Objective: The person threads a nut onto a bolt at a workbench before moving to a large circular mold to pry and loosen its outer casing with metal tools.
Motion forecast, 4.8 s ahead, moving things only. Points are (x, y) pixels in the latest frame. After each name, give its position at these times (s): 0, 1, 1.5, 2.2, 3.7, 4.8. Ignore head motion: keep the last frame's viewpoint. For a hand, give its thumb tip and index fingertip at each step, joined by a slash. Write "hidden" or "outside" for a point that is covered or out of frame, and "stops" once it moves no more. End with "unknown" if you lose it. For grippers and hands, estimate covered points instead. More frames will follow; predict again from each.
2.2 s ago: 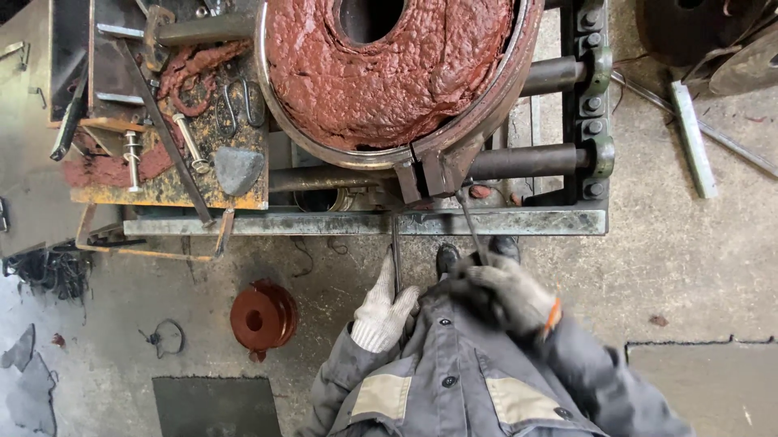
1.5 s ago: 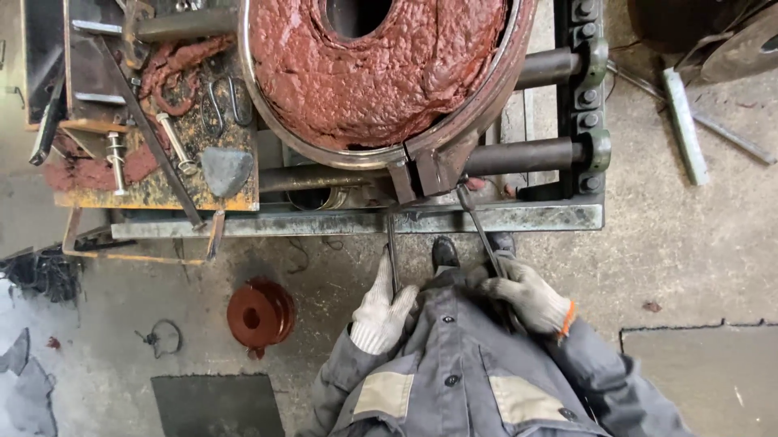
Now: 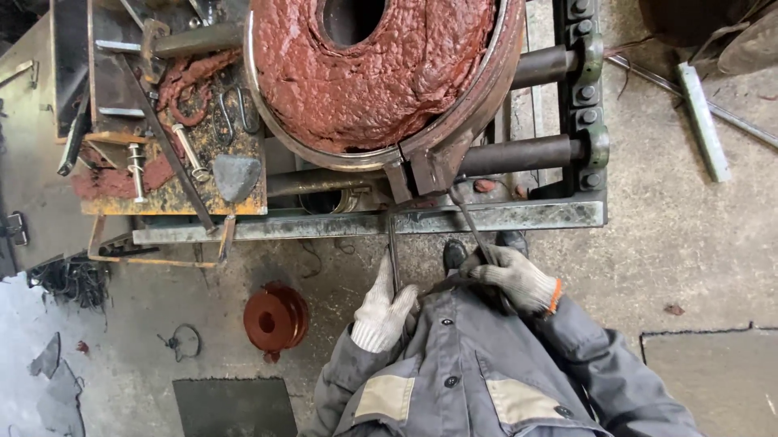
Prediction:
offset ring wrench: (485, 251) (501, 264) (484, 251) (530, 259) (511, 263) (487, 274)
right hand: (477, 273)/(468, 272) (489, 287)/(479, 283) (475, 272)/(467, 270) (513, 273)/(491, 272) (496, 284)/(485, 283) (492, 272)/(459, 276)

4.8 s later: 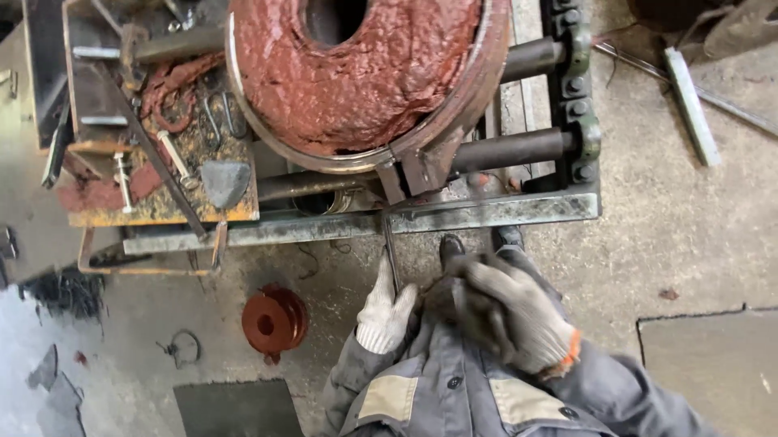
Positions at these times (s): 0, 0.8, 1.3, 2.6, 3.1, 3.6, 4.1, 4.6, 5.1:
offset ring wrench: (479, 269) (488, 245) (468, 258) (489, 253) (475, 252) (478, 262) (499, 268) (481, 253) (476, 263)
right hand: (483, 267)/(452, 272) (489, 281)/(476, 274) (450, 255)/(440, 271) (485, 287)/(476, 289) (461, 269)/(451, 272) (463, 256)/(445, 268) (488, 292)/(476, 289) (472, 280)/(467, 280) (464, 262)/(445, 276)

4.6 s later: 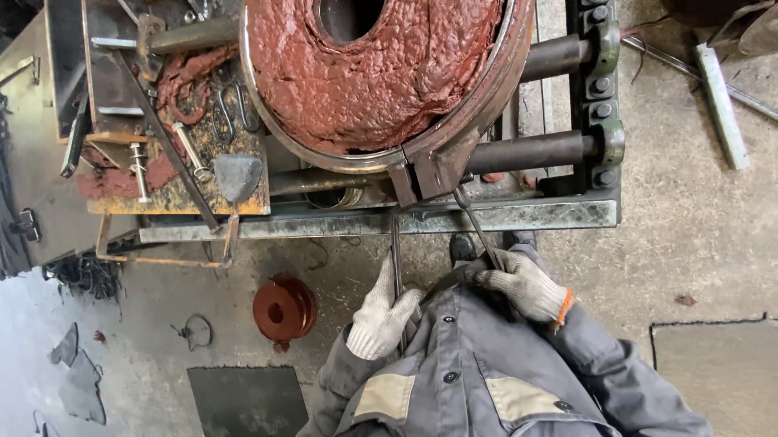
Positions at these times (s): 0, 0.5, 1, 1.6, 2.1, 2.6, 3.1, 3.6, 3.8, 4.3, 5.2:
open-ended steel wrench: (396, 267) (399, 268) (410, 254) (385, 269) (381, 273) (390, 309) (374, 265) (423, 240) (423, 243) (424, 248) (404, 256)
offset ring wrench: (489, 250) (483, 261) (463, 258) (479, 251) (398, 265) (414, 262) (565, 248) (550, 234) (540, 231) (519, 230) (502, 235)
left hand: (418, 294)/(391, 253) (416, 291)/(391, 254) (431, 276)/(399, 249) (381, 263)/(345, 253) (405, 306)/(405, 290) (389, 295)/(405, 289) (373, 262)/(391, 252) (429, 255)/(411, 216) (432, 254)/(414, 214) (436, 246)/(415, 212) (410, 240)/(421, 226)
right hand: (480, 278)/(475, 278) (471, 260)/(452, 275) (448, 221)/(430, 236) (468, 233)/(448, 245) (402, 315)/(407, 281) (398, 308)/(410, 270) (535, 241)/(526, 220) (535, 235)/(540, 200) (525, 224)/(527, 190) (500, 226)/(498, 196) (487, 234)/(501, 185)

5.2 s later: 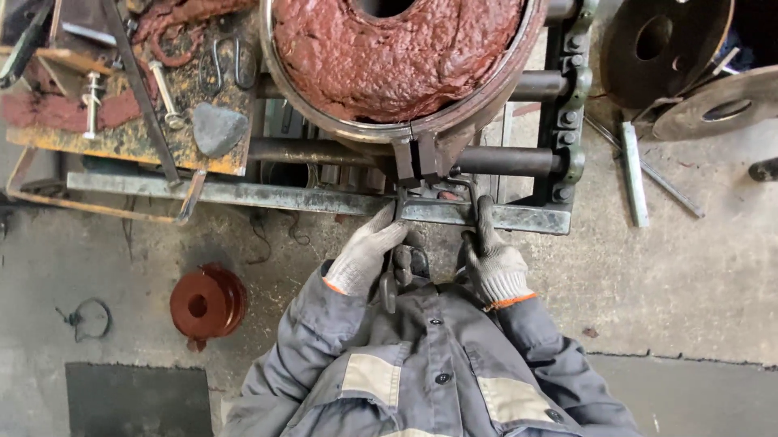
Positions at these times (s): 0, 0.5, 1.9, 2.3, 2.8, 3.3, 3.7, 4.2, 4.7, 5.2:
open-ended steel wrench: (394, 240) (393, 233) (401, 235) (401, 239) (410, 239) (413, 234) (410, 229) (406, 229) (399, 238) (401, 236)
offset ring wrench: (479, 243) (481, 247) (484, 243) (474, 238) (476, 242) (486, 259) (536, 208) (561, 220) (519, 246) (493, 246)
left hand: (404, 225)/(414, 214) (405, 224)/(416, 213) (416, 242)/(396, 209) (416, 245)/(396, 213) (421, 245)/(403, 210) (428, 239)/(407, 208) (426, 238)/(403, 205) (420, 241)/(399, 210) (413, 244)/(395, 212) (414, 246)/(396, 211)
right hand: (465, 240)/(486, 196) (464, 241)/(481, 202) (488, 232)/(478, 242) (463, 233)/(472, 237) (458, 237)/(476, 236) (466, 239)/(475, 235) (497, 156)/(457, 169) (554, 206)/(531, 204) (515, 249)/(514, 237) (486, 242)/(497, 214)

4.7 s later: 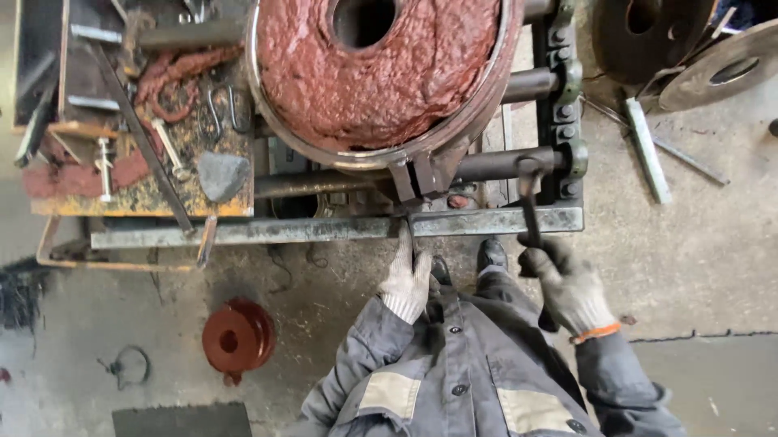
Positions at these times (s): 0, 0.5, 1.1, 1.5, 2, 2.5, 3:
open-ended steel wrench: (412, 249) (414, 247) (410, 250) (416, 246) (426, 240) (418, 241) (417, 245)
offset ring wrench: (536, 245) (509, 247) (486, 248) (489, 243) (536, 229) (569, 235) (498, 242)
right hand: (533, 249)/(531, 237) (501, 244)/(510, 213) (478, 251)/(488, 213) (481, 248)/(492, 211) (494, 191)/(500, 207) (557, 219)/(565, 181) (497, 247)/(502, 218)

